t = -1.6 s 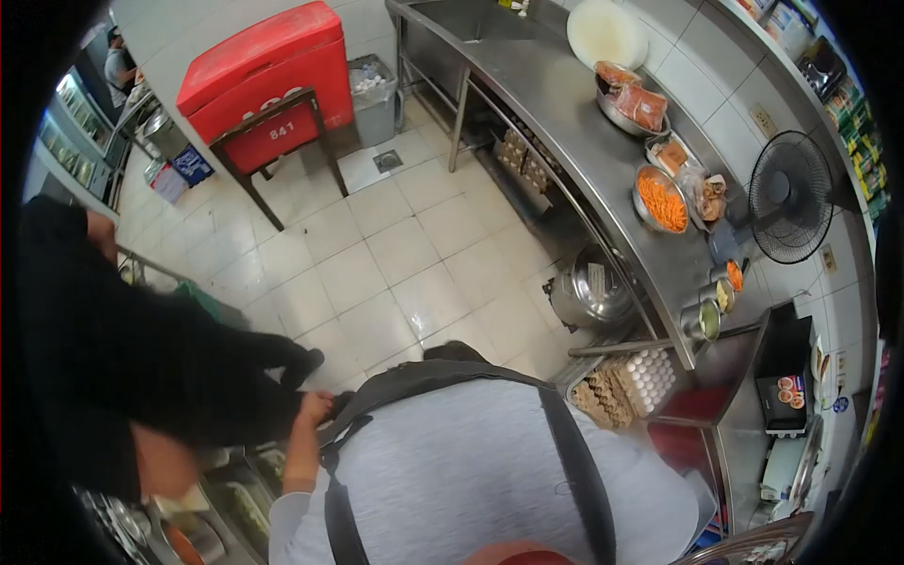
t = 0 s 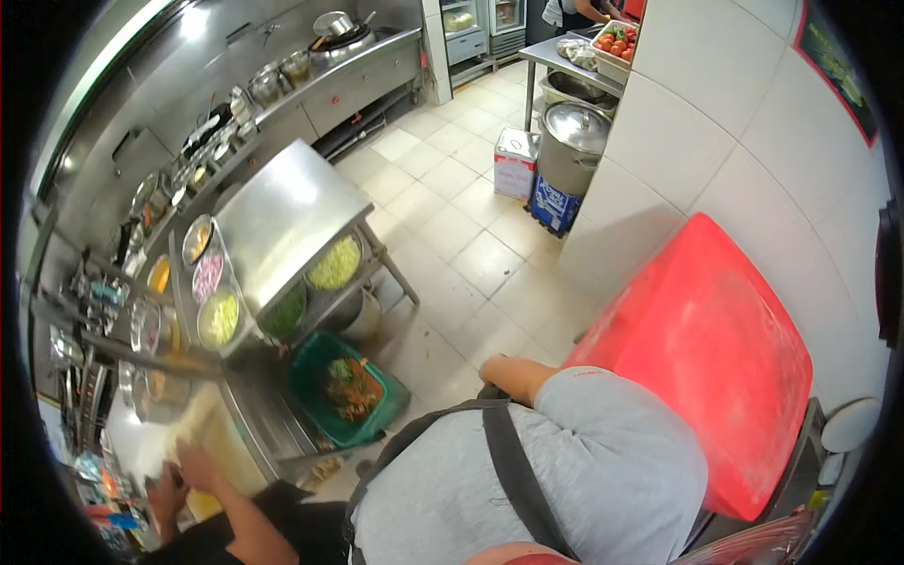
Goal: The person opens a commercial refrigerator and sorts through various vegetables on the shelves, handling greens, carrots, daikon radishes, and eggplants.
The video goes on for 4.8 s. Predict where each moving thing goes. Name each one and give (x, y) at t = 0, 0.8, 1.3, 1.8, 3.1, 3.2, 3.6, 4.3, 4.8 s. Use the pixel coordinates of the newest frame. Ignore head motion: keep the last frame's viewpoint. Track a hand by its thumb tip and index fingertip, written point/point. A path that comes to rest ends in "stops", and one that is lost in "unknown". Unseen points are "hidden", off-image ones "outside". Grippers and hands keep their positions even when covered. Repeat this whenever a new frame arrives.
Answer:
left hand: (197, 434)/(183, 431) (348, 163)/(359, 157) (417, 133)/(423, 135) (386, 165)/(389, 168) (433, 60)/(435, 62) (441, 57)/(442, 59) (463, 33)/(463, 35) outside outside
right hand: (488, 376)/(487, 375) (541, 232)/(542, 232) (532, 201)/(536, 213) (496, 140)/(497, 148) outside outside outside outside outside

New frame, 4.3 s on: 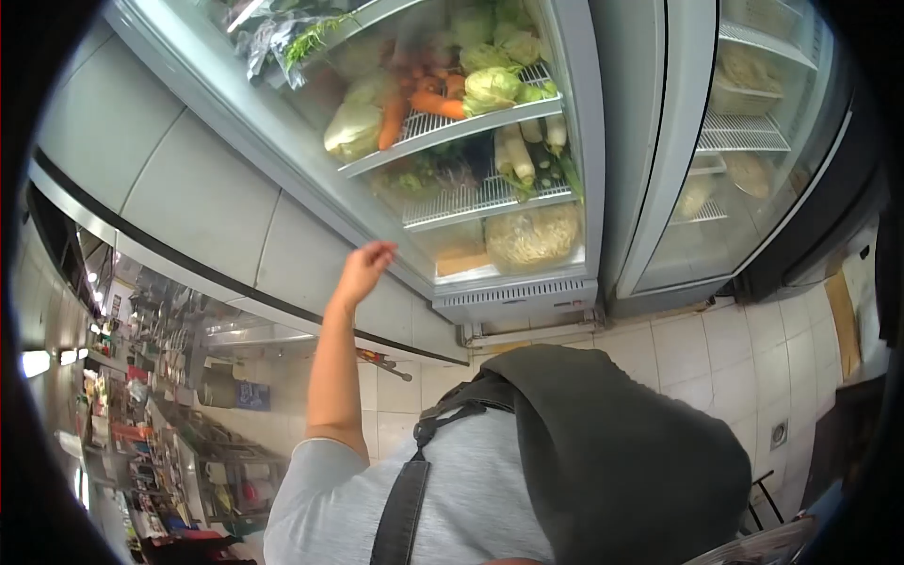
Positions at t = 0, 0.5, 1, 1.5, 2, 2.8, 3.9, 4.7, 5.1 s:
glass refrigerator door: (452, 127) (452, 127) (435, 72) (453, 69) (444, 79) (600, 81) (814, 159) (762, 29) (785, 42)
left hand: (387, 255)/(391, 243) (220, 107)/(192, 109) (208, 98)/(190, 100) (236, 113)/(225, 115) (212, 159)/(201, 162) (306, 541)/(301, 563) (288, 324)/(288, 309) outside outside
right hand: (752, 486)/(743, 459) (689, 383)/(686, 339) (632, 422)/(649, 388) (561, 462)/(577, 435) (523, 450)/(540, 427) (486, 461)/(507, 430) (659, 372)/(719, 402) (568, 188)/(581, 148) (569, 175)/(574, 141)

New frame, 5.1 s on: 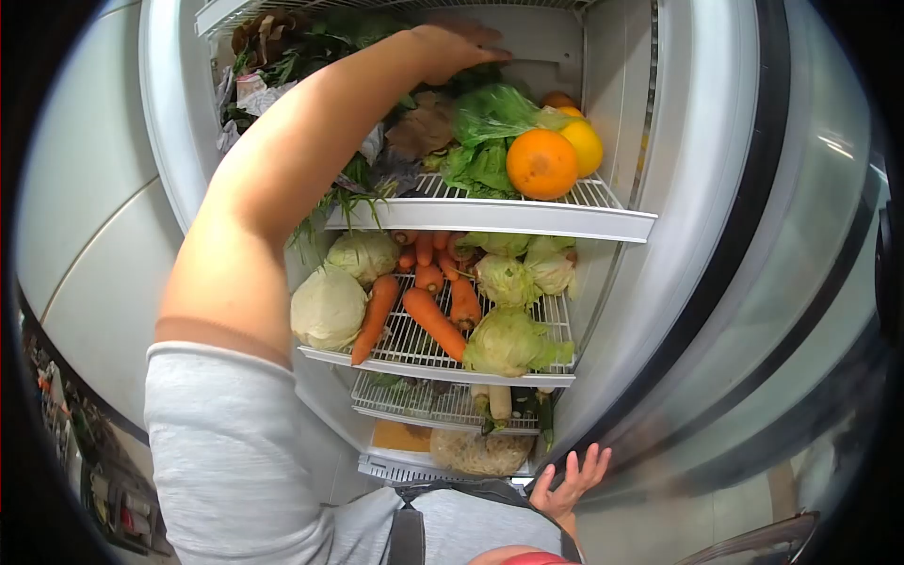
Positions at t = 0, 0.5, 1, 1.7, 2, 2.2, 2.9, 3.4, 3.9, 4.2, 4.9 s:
glass refrigerator door: (805, 282) (824, 258) (825, 249) (834, 288) (830, 296) (825, 299) (805, 316) (798, 367) (802, 367) (797, 361) (793, 394)
large orange: (541, 164) (541, 164) (541, 164) (561, 167) (606, 168) (546, 168) stops
left hand: (443, 64)/(505, 55) (473, 87)/(541, 75) (455, 111)/(500, 98) (527, 172)/(591, 171) (570, 170)/(633, 145) (555, 156)/(601, 122) (550, 152)/(579, 125) (573, 153)/(598, 118) (541, 148)/(571, 118) (533, 143)/(572, 106) (486, 43)/(517, 9)
right hand: (552, 467)/(573, 447) (571, 429)/(576, 418) (582, 419)/(581, 408) (582, 415)/(568, 408) (581, 411)/(566, 406) (581, 410)/(565, 405) (575, 409)/(558, 402) (570, 410)/(576, 403) (669, 482)/(675, 476) (660, 466)/(665, 457) (621, 461)/(632, 442)

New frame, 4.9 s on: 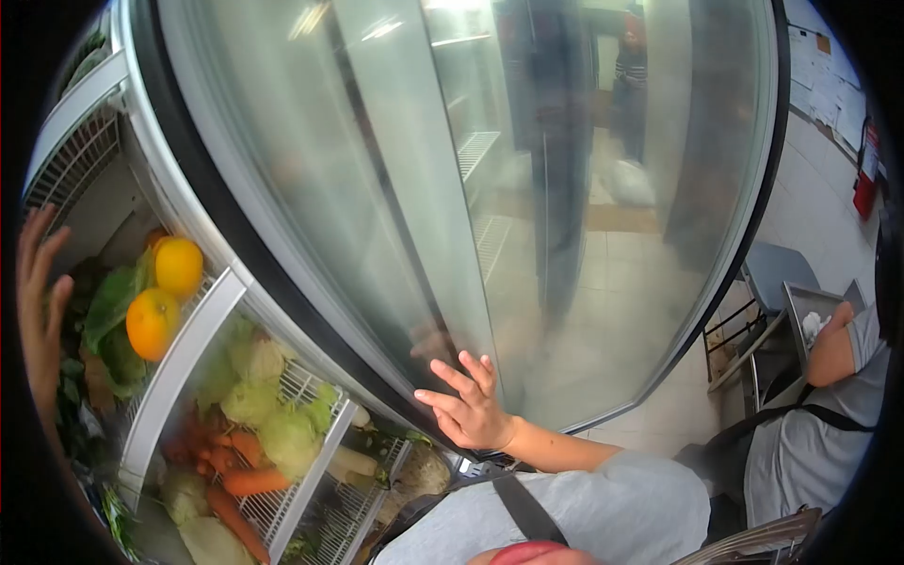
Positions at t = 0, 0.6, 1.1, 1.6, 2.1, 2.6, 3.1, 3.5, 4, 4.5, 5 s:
glass refrigerator door: (487, 205) (501, 174) (482, 216) (442, 202) (374, 138) (366, 150) (372, 179) (381, 197) (400, 198) (378, 210) (302, 250)
knotted green bag of vegetables: hidden hidden hidden (50, 305) (45, 310) (44, 306) (43, 316) (78, 431) (87, 450) hidden hidden
left hand: (59, 285)/(56, 234) (55, 324)/(53, 303) unknown
right hand: (441, 402)/(419, 389) (393, 445)/(368, 415) (370, 426)/(342, 396) (362, 421)/(337, 396) (371, 411)/(350, 410) (368, 413)/(346, 409) (366, 412)/(344, 405) (373, 418)/(348, 408) (383, 426)/(353, 412) (385, 422)/(369, 401) unknown

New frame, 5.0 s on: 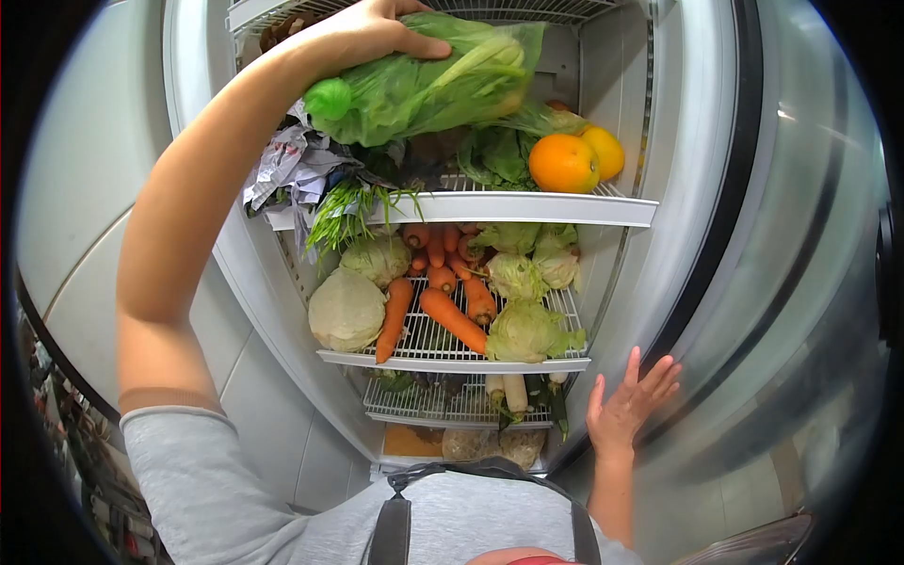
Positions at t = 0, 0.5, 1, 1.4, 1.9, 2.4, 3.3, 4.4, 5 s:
glass refrigerator door: (796, 283) (805, 261) stops
large orange: (564, 164) (564, 164) (580, 100) (581, 108) (586, 108) stops
leafy lettuce in open green bag: (503, 148) (503, 148) (503, 148) (503, 148) (501, 138) (506, 136) (532, 146) stops
knotted green bag of vegetables: (424, 81) (395, 78) (450, 117) (450, 117) (420, 90) (398, 91) (371, 84) (379, 94) (384, 94)
left hand: (451, 53)/(436, 28) (390, 61)/(383, 7) (428, 107)/(407, 69) (427, 109)/(405, 72) (393, 73)/(355, 53) (368, 63)/(342, 53) (330, 56)/(327, 52) (326, 59)/(325, 56) (331, 63)/(318, 54)

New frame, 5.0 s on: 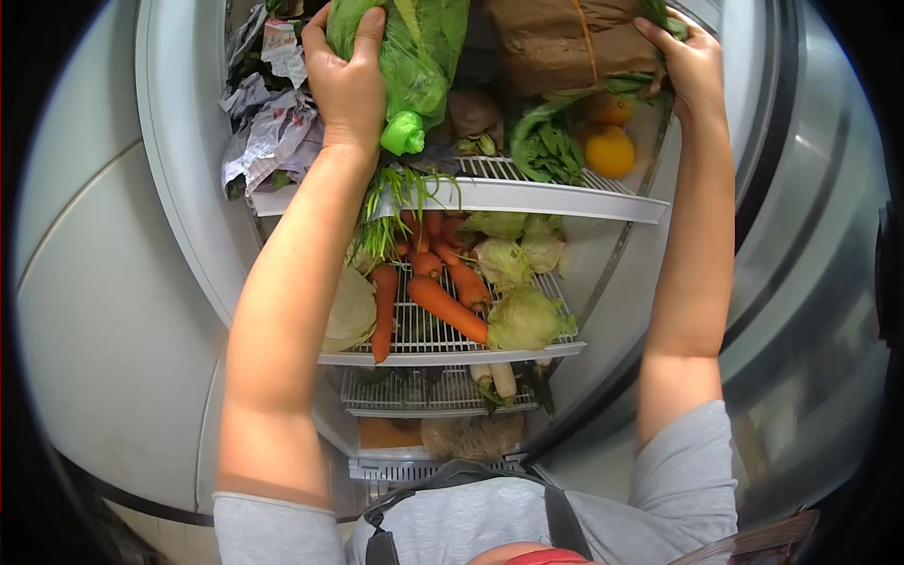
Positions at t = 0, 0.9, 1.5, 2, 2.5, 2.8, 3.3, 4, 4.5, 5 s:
knotted green bag of vegetables: (410, 59) (467, 130) (467, 130) (467, 130) (467, 130) (467, 130) (467, 130) (534, 53) (279, 304) (256, 422)
large bundle of greens in brown paper: (579, 42) (481, 309) (420, 345) (460, 349) (474, 350) (474, 354) (427, 316) (421, 320) stops
left hand: (376, 10)/outside (467, 397)/(414, 322) (427, 352)/(404, 323) (420, 333)/(417, 306) (448, 357)/(444, 340) (440, 346)/(437, 326) (445, 362)/(448, 316) (424, 378)/(424, 327) (348, 395)/(340, 322) (280, 476)/(265, 427)
right hand: (634, 19)/(636, 8) (530, 353)/(511, 340) (504, 369)/(513, 336) (498, 349)/(490, 321) (496, 355)/(479, 339) (503, 353)/(477, 350) (526, 289)/(536, 243) (535, 23)/(534, 2) (332, 363)/(318, 247) (434, 117)/(463, 80)

